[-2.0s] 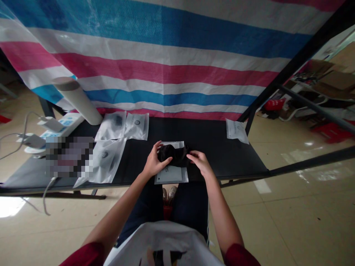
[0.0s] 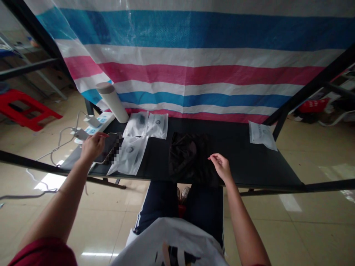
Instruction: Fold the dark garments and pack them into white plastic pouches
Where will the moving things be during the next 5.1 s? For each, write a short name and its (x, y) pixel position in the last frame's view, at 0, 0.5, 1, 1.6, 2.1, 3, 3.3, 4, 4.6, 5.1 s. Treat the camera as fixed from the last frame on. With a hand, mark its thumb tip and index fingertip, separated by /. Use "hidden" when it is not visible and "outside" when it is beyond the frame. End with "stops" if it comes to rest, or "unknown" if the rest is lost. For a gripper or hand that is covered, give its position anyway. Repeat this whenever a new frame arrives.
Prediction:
black garment: (191, 157) (191, 157) (191, 157) (182, 156) (184, 156) (185, 158) (183, 158) (183, 158) (195, 157) (193, 159)
left hand: (104, 137)/(106, 136) (107, 138)/(107, 137) (158, 150)/(158, 145) (154, 155)/(152, 150) (175, 169)/(168, 153) (165, 168)/(164, 158) (158, 180)/(157, 168) (158, 176)/(154, 162) (197, 169)/(199, 155) (178, 189)/(182, 171)
right hand: (211, 156)/(210, 158) (211, 157)/(210, 157) (210, 157)/(210, 159) (212, 160)/(211, 161) (205, 168)/(208, 155) (214, 163)/(213, 159) (216, 163)/(214, 160) (215, 163)/(213, 161) (214, 163)/(213, 161) (207, 192)/(206, 172)

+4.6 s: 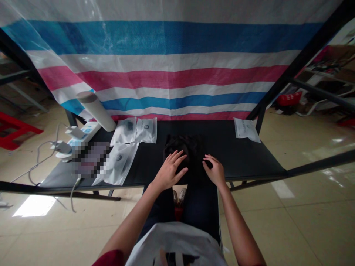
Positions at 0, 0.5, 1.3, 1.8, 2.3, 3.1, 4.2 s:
left hand: (187, 169)/(188, 156) (171, 192)/(174, 173) (163, 162)/(164, 162) (166, 151)/(161, 146) (167, 157)/(165, 150) (163, 168)/(167, 167) (187, 181)/(187, 175)
right hand: (204, 162)/(203, 159) (200, 191)/(197, 171) (204, 161)/(202, 163) (199, 153)/(205, 147) (200, 153)/(200, 151) (206, 155)/(202, 158) (192, 132)/(191, 128)

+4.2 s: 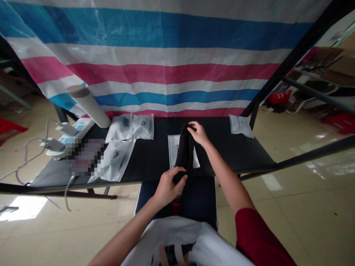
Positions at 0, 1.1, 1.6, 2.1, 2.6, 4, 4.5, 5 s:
white plastic pouch: (182, 152) (182, 152) (182, 152) (182, 152) (182, 152) (174, 156) (176, 151) (182, 155)
left hand: (185, 175)/(185, 169) (177, 182)/(186, 171) (180, 171)/(180, 166) (179, 157)/(178, 156) (177, 156)/(173, 150) (184, 163)/(181, 164) (179, 155)/(179, 161) (189, 159)/(188, 164)
right hand: (188, 128)/(188, 124) (185, 175)/(183, 158) (186, 172)/(185, 165) (183, 171)/(181, 160) (183, 149)/(182, 145) unknown

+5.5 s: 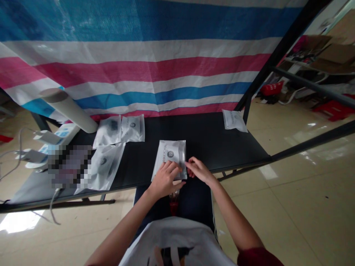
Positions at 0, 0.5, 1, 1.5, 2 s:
white plastic pouch: (170, 160) (168, 164) (175, 169) (173, 164) (213, 122)
left hand: (185, 180)/(181, 172) (181, 177)/(183, 178) (189, 188)/(191, 191) (192, 202)/(192, 206) (176, 200)/(176, 206)
right hand: (185, 162)/(188, 164) (180, 165)/(189, 164) (181, 143)/(186, 145) (166, 175)/(163, 165) (213, 131)/(211, 124)

